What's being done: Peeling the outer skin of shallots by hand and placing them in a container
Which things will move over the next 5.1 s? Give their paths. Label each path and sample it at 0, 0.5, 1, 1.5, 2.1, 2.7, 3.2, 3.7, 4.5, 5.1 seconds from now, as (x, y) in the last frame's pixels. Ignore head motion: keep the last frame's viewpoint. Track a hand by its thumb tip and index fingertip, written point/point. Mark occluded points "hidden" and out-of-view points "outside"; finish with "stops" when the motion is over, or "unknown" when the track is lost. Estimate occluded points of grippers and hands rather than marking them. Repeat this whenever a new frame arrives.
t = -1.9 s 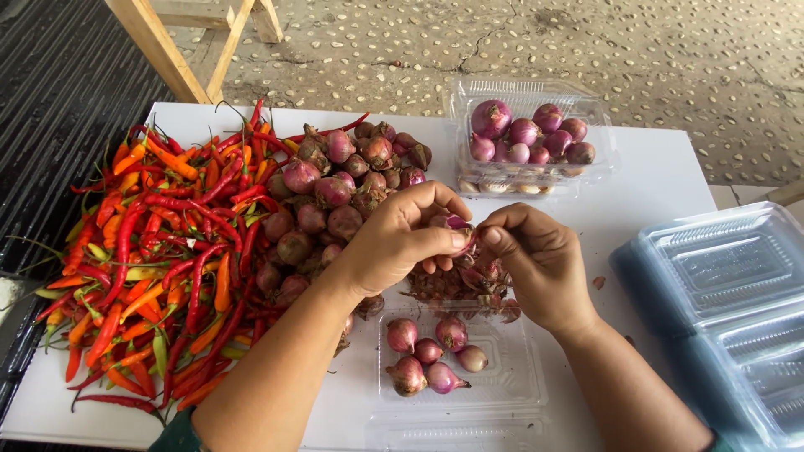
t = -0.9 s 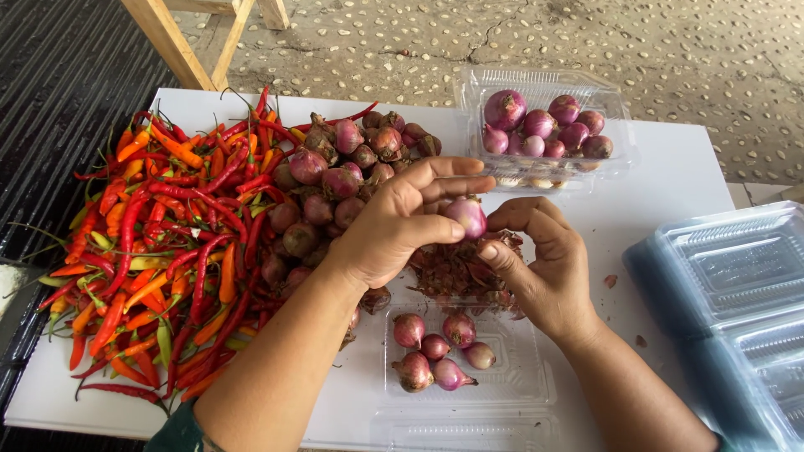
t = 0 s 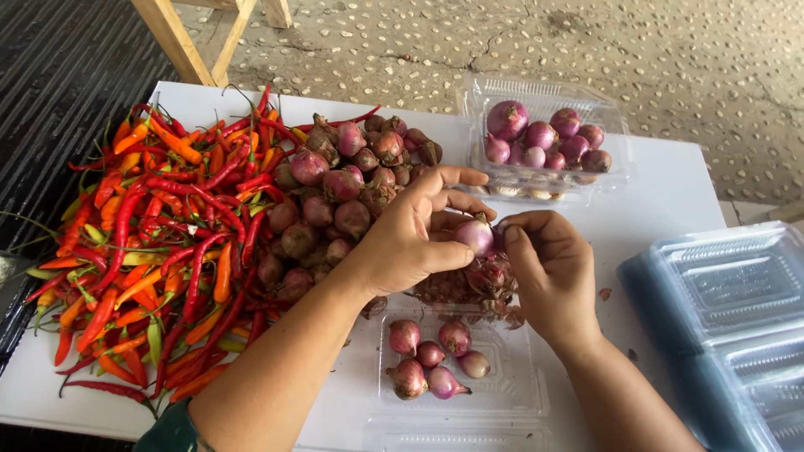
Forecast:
large purple shallot: (474, 237) (473, 244) (457, 207) (464, 198) (507, 222) (489, 234) (474, 233) stops
left hand: (474, 253)/(482, 181) (480, 268)/(494, 195) (476, 231)/(468, 177) (482, 222)/(463, 185) (480, 222)/(481, 216) (498, 263)/(489, 217) (466, 248)/(482, 217) (467, 241)/(486, 210) stops
right hand: (516, 231)/(505, 229) (506, 228)/(498, 225) (495, 226)/(484, 224) (508, 227)/(496, 243) (494, 249)/(525, 192) (534, 220)/(512, 227) (493, 239)/(500, 226) (495, 248)/(516, 223) (496, 241)/(502, 235) (494, 239)/(496, 240)

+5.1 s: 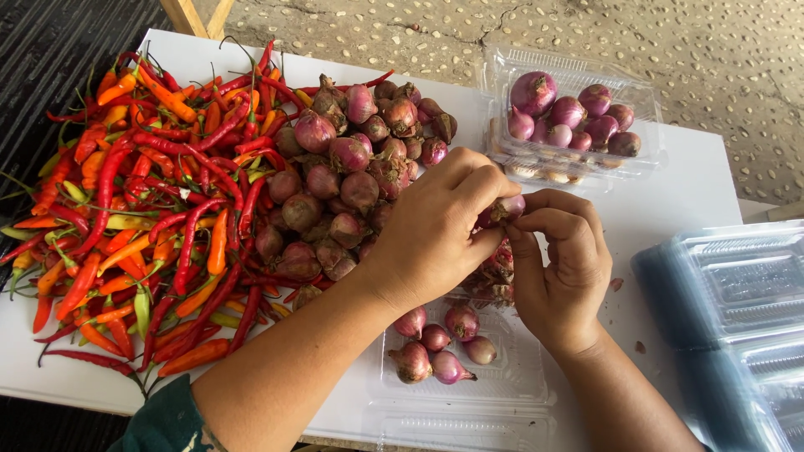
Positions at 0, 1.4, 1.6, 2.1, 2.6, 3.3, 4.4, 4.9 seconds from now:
large purple shallot: (504, 208) (497, 217) (496, 222) (505, 221) (491, 188) (541, 212) (497, 332) (499, 332)
left hand: (494, 224)/(511, 193) (488, 240)/(490, 205) (466, 221)/(489, 208) (484, 236)/(498, 213) (485, 207)/(503, 174) (490, 219)/(521, 180) (498, 185)/(478, 187) (496, 187)/(477, 188)
right hand: (518, 221)/(522, 222) (507, 228)/(514, 216) (506, 228)/(512, 221) (533, 229)/(536, 221) (526, 211)/(515, 197) (564, 228)/(585, 176) (508, 351)/(482, 334) (513, 334)/(503, 335)

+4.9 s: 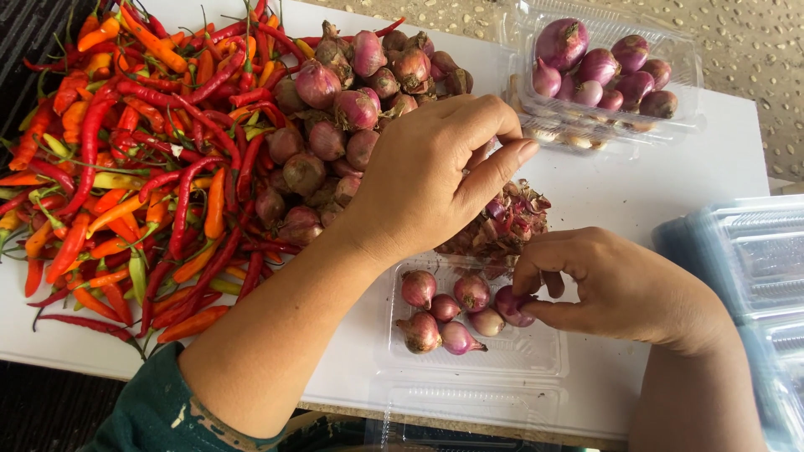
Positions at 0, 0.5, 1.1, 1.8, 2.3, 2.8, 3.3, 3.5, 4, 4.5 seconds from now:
small reddish shallot: hidden hidden (401, 179) (413, 177) (457, 176) (500, 174) (508, 181) (509, 181) (506, 176) (519, 168)
left hand: (529, 143)/(507, 145) (522, 132)/(517, 132) (392, 2)/(397, 34) (406, 178)/(419, 165) (403, 184)/(408, 184) (497, 192)/(490, 174) (506, 197)/(502, 176) (507, 197)/(503, 176) (509, 189)/(503, 170) (534, 202)/(525, 160)
right hand: (530, 308)/(519, 308) (516, 280)/(522, 288) (516, 204)/(514, 190) (528, 199)/(525, 189) (531, 196)/(534, 187) (586, 207)/(570, 181) (607, 217)/(598, 203) (631, 230)/(621, 221) (612, 213)/(591, 205) (541, 201)/(550, 164)

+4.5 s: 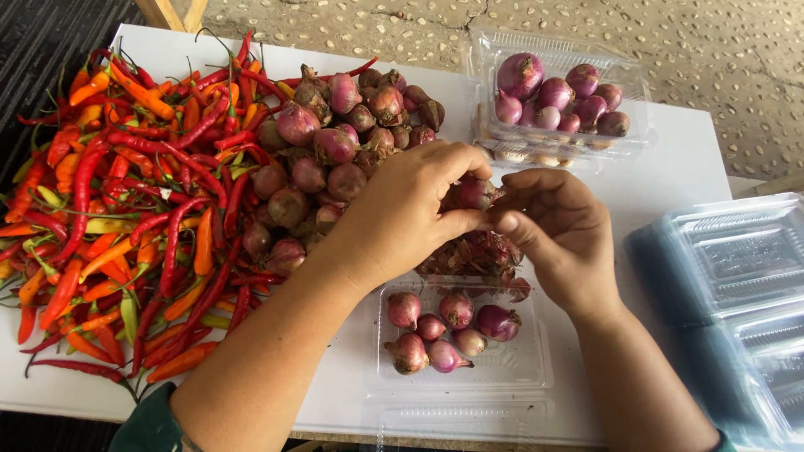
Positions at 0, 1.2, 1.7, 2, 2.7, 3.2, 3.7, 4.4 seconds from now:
small reddish shallot: (474, 195) (479, 196) (483, 200) (489, 192) (476, 189) (483, 203) (494, 198) (476, 177)
left hand: (496, 223)/(483, 186) (484, 216)/(490, 181) (486, 220)/(507, 193) (497, 219)/(514, 168) (482, 211)/(504, 165) (473, 219)/(505, 183) (502, 212)/(509, 188) (473, 178)/(497, 164)
right hand: (503, 221)/(510, 187) (503, 212)/(509, 198) (512, 212)/(505, 224) (520, 206)/(514, 219) (512, 211)/(510, 202) (510, 211)/(510, 215) (523, 197)/(526, 200) (506, 214)/(498, 206)

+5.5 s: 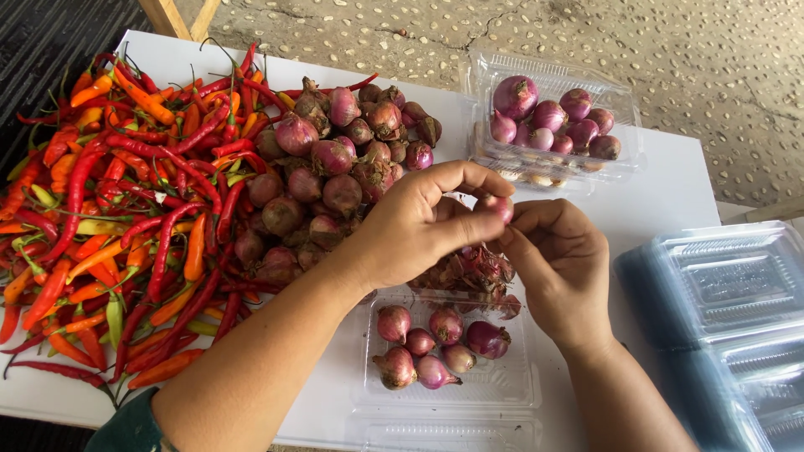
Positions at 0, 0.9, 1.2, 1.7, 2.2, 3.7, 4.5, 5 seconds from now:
small reddish shallot: (494, 211) (486, 226) (494, 236) (484, 224) (489, 233) (494, 227) (479, 216) (483, 218)
left hand: (505, 222)/(512, 199) (498, 254)/(500, 214) (505, 264)/(503, 236) (495, 249)/(494, 223) (494, 254)/(495, 229) (483, 240)/(498, 229) (473, 229)/(484, 212) (480, 237)/(488, 216)
right hand: (504, 231)/(513, 234) (503, 239)/(501, 211) (496, 252)/(511, 237) (516, 232)/(505, 229) (513, 235)/(510, 231) (518, 227)/(510, 219) (523, 223)/(512, 218) (505, 222)/(500, 215)

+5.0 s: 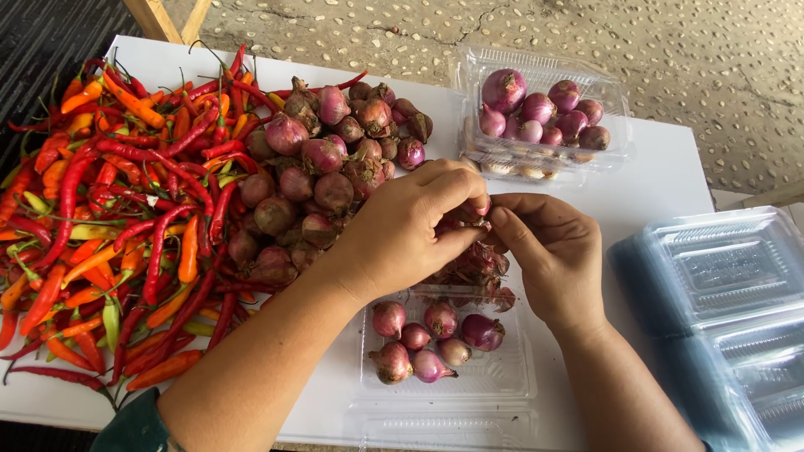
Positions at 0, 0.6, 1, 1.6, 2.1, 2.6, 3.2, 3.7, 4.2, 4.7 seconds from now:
small reddish shallot: (472, 211) (471, 214) (482, 230) (468, 202) (477, 213) (468, 202) (472, 201) (470, 200) (474, 195) (459, 179)
left hand: (471, 229)/(476, 208) (458, 220)/(472, 208) (461, 233)/(487, 220) (475, 217)/(481, 198) (471, 233)/(486, 209) (466, 221)/(475, 200) (473, 211)/(483, 197) (466, 206)/(480, 194) (487, 208)/(490, 182) (472, 201)/(474, 165)
right hand: (496, 214)/(490, 207) (496, 215)/(491, 211) (507, 231)/(511, 232) (503, 216)/(508, 221) (496, 224)/(495, 213) (496, 221)/(500, 209) (505, 212)/(510, 213) (476, 244)/(501, 213) (490, 227)/(496, 228) (494, 216)/(506, 209)

